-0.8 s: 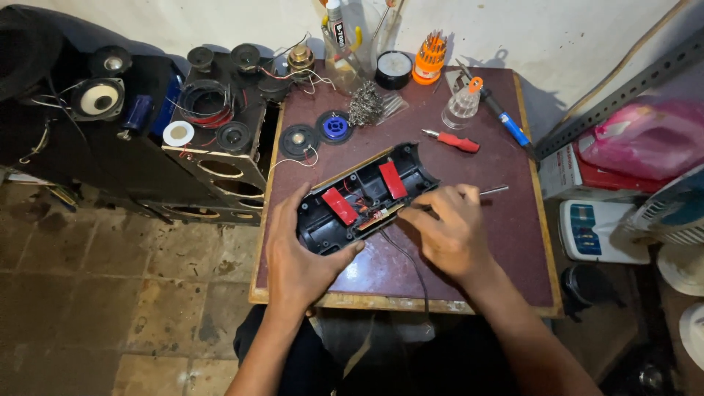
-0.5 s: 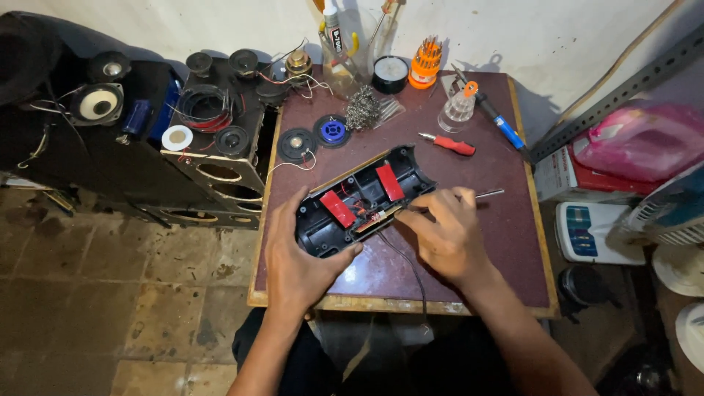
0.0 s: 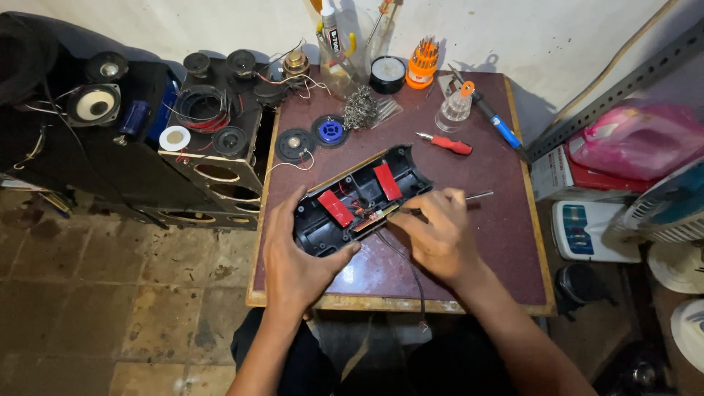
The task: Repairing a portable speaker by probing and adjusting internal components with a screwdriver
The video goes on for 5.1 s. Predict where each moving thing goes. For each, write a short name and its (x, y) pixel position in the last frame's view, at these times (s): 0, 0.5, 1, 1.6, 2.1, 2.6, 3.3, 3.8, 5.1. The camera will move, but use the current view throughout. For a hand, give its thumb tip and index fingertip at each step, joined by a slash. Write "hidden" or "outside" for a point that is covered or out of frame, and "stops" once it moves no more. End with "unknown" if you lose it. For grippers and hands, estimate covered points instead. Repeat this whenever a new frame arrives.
slim silver metal tool: (472, 197) (468, 199) (460, 199) (464, 197) (460, 204) (460, 204) (452, 207) (460, 206) (461, 213)
right hand: (411, 214)/(397, 225) (407, 215)/(394, 225) (400, 217)/(385, 227) (403, 216)/(390, 226) (397, 222)/(385, 230) (394, 224)/(381, 228) (385, 230)/(371, 230) (390, 229)/(381, 228) (389, 228)/(378, 227)

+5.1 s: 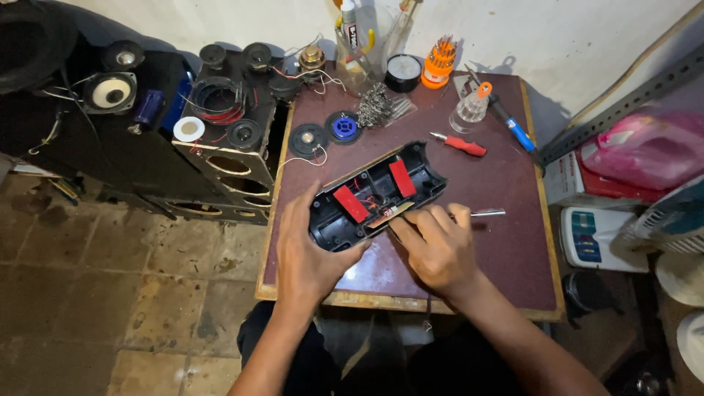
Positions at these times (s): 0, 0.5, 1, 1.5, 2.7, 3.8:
slim silver metal tool: (477, 213) (486, 217) (450, 226) (424, 232) (432, 285) (433, 286)
left hand: (365, 247)/(320, 180) (368, 248)/(318, 179) (368, 248)/(314, 180) (367, 256)/(326, 186) (371, 260)/(333, 189) (370, 260)/(332, 189)
right hand: (404, 226)/(391, 224) (415, 219)/(403, 221) (419, 227)/(404, 228) (412, 239)/(407, 229) (400, 234)/(401, 239) (399, 238)/(398, 239)

